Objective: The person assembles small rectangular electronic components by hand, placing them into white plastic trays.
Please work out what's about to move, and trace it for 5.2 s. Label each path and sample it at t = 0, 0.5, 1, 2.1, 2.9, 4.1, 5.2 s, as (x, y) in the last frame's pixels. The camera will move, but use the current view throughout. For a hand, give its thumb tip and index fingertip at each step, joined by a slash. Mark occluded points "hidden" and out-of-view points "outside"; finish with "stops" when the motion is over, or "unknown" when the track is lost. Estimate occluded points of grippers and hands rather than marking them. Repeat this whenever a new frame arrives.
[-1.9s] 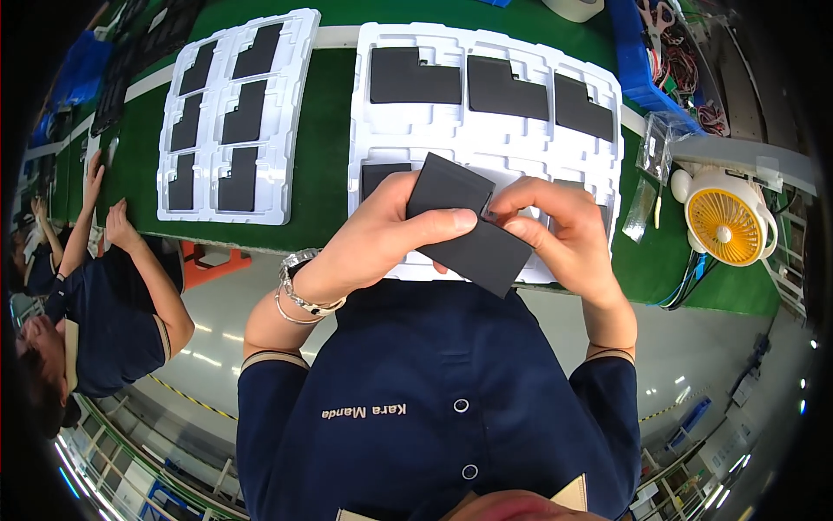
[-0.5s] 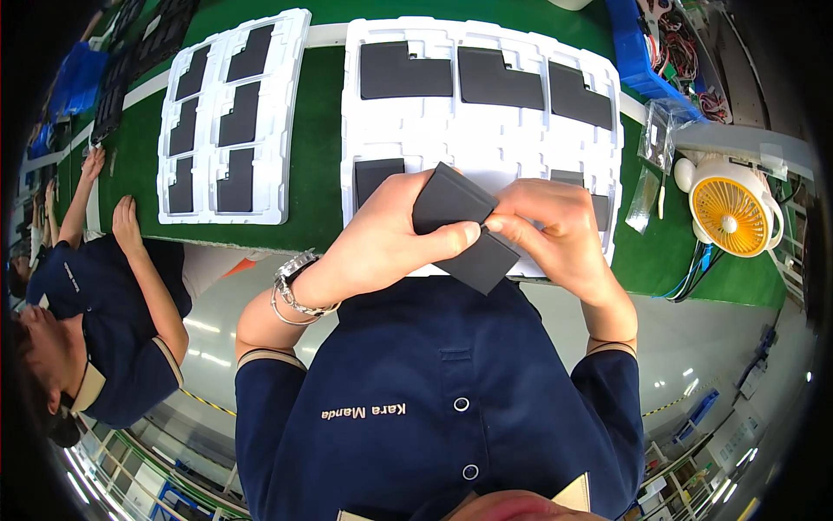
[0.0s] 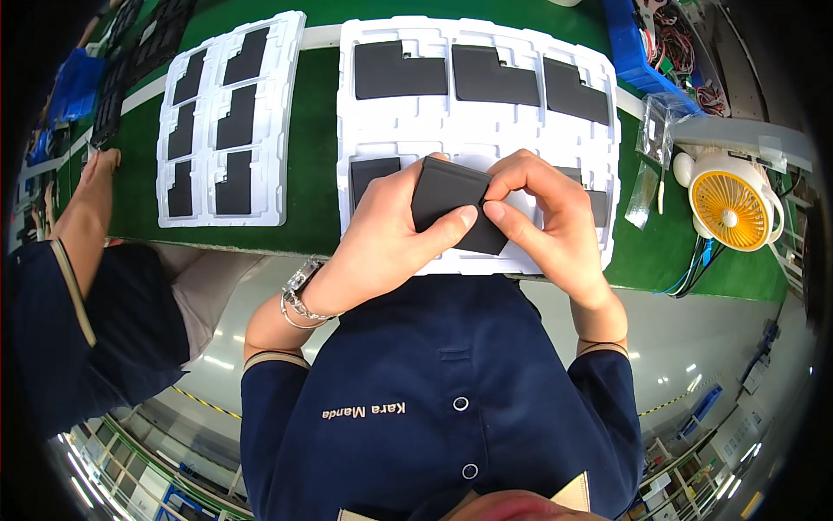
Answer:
white plastic tray: (478, 139) (478, 139) (478, 139) (481, 135) (301, 79) (213, 124) (209, 119)
black L-shaped battery: (456, 208) (454, 206) (490, 201) (231, 115) stops
left hand: (471, 216)/(461, 198) (467, 212)/(459, 190) (378, 178)/(364, 141) (343, 193)/(320, 139) (239, 210)/(226, 175) (298, 174)/(266, 137) (304, 160)/(267, 119)
right hand: (490, 212)/(497, 205) (485, 208)/(489, 203) (539, 197)/(533, 191) (541, 190)/(547, 183) (682, 222)/(674, 207) (437, 84)/(451, 62) (436, 99)/(450, 88)

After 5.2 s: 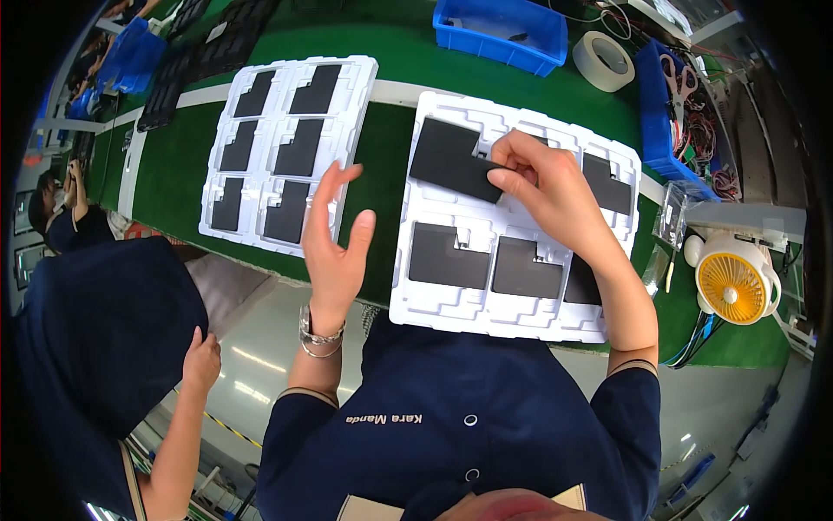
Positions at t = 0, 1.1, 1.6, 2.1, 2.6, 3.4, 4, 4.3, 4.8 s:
black L-shaped battery: (453, 163) (460, 184) (454, 150) (464, 144) stops
black L-shaped battery: (536, 147) (536, 147) (535, 164) (511, 185) (479, 189) (477, 183) (544, 166) (535, 158) (535, 158)
black L-shaped battery: (605, 186) (605, 186) (605, 186) (605, 186) (605, 186) (605, 186) (598, 183) (606, 193) (499, 195)
left hand: (369, 213)/(340, 166) (477, 193)/(464, 187) (447, 141)/(441, 127) (513, 209)/(499, 170) (488, 186)/(475, 179) (483, 175)/(473, 167) (513, 247)/(525, 192) (521, 221)/(520, 173) (508, 193)/(497, 186)
right hand: (493, 181)/(506, 172) (489, 182)/(490, 185) (543, 150)/(547, 138) (514, 181)/(526, 162) (507, 181)/(511, 182) (508, 187)/(512, 185) (603, 162)/(606, 147) (602, 176)/(611, 163) (532, 176)/(532, 178)

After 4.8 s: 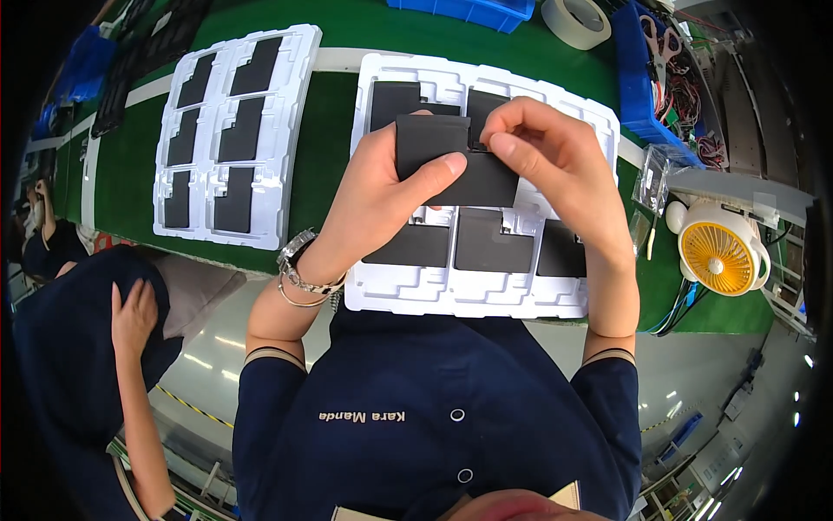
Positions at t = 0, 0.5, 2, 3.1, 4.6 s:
black L-shaped battery: (452, 164) (441, 166) (580, 149) stops
black L-shaped battery: (407, 242) (407, 242) (424, 198) (432, 191) (409, 258)
black L-shaped battery: (492, 245) (492, 245) (492, 245) (492, 245) (486, 263)
left hand: (465, 160)/(453, 153) (461, 165)/(446, 156) (414, 189)/(400, 159) (445, 196)/(433, 176) (409, 243)/(394, 216)
right hand: (493, 140)/(493, 142) (475, 151)/(481, 146) (473, 196)/(474, 173) (460, 187)/(460, 182) (498, 249)/(504, 230)

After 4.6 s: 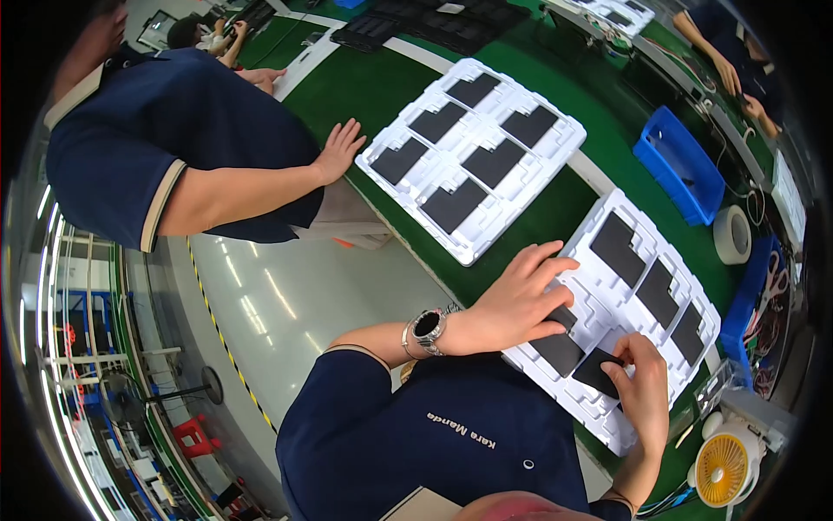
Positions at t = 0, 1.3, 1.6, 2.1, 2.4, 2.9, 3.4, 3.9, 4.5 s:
black L-shaped battery: (600, 373) (606, 311) (602, 311) (630, 366) (611, 365) stops
black L-shaped battery: (660, 398) (660, 398) (660, 398) (660, 398) (660, 398) (653, 402) (597, 314) (594, 316) (582, 312)
left hand: (558, 328)/(566, 303) (608, 315)/(601, 304) (605, 313)/(597, 305) (547, 338)/(577, 300) (527, 349)/(560, 297) (545, 335)/(580, 282) (606, 322)/(600, 311) stops
right hand: (608, 369)/(622, 358) (618, 315)/(617, 314) (615, 314)/(612, 312) (641, 381)/(642, 368) (630, 380)/(649, 367) (644, 406)/(661, 398) (637, 328)/(636, 325) (623, 324)/(622, 323) (622, 321)/(620, 317)

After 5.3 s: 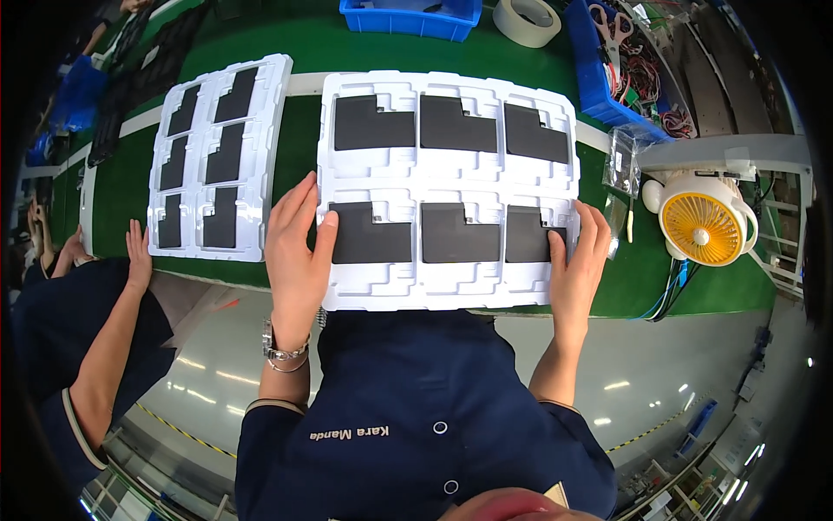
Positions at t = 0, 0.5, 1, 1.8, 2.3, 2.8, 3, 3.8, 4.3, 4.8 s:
white plastic tray: (452, 189) (455, 177) (244, 118) (206, 160) stops
black L-shaped battery: hidden hidden (390, 130) (390, 130) (388, 130) (365, 185) (368, 198) (379, 211) (379, 205) (376, 195)
left hand: (331, 215)/(317, 184) (326, 232)/(306, 176) (200, 252)/(190, 219) (204, 254)/(221, 260) (217, 257)/(233, 281) (358, 181)/(346, 138) (375, 189)/(370, 187) (389, 207)/(375, 210) (389, 196)/(378, 198) (384, 184)/(378, 185)
right hand: (559, 235)/(582, 207) (601, 237)/(604, 213) (573, 217)/(577, 195) (504, 216)/(498, 190) (415, 141)/(423, 116) (403, 183)/(413, 166) (401, 185)/(410, 174) (403, 199)/(407, 192) (405, 192)/(406, 191) (402, 175)/(401, 181)

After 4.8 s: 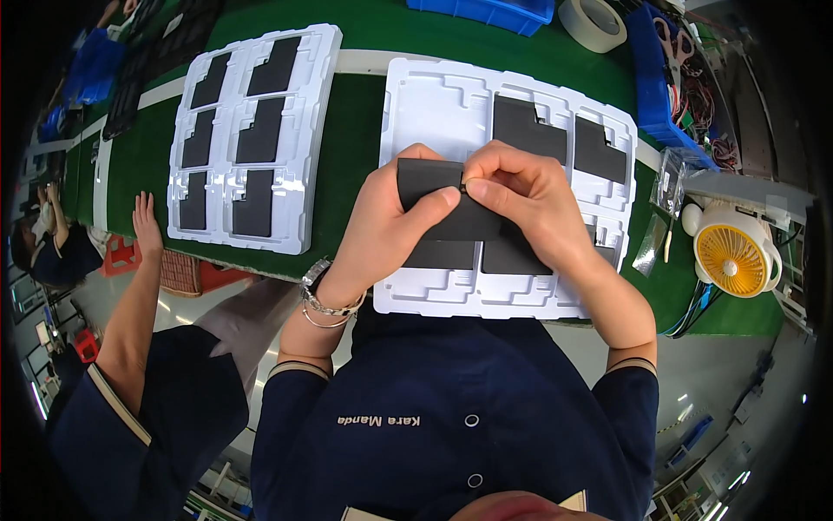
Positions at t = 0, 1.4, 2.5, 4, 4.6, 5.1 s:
black L-shaped battery: (444, 202) (443, 120) stops
black L-shaped battery: (527, 129) (471, 181) (535, 139) (518, 119) stops
black L-shaped battery: (597, 154) (597, 154) hidden (484, 176) (476, 174) (603, 153)
left hand: (456, 193)/(446, 190) (481, 176)/(473, 165) (429, 138)/(423, 93) (504, 182)/(493, 163) (493, 172)/(479, 158) (407, 250)/(401, 198)
right hand: (473, 184)/(469, 188) (508, 169)/(504, 167) (567, 136)/(566, 131) (518, 166)/(518, 168) (509, 158)/(504, 159) (628, 147)/(624, 149)

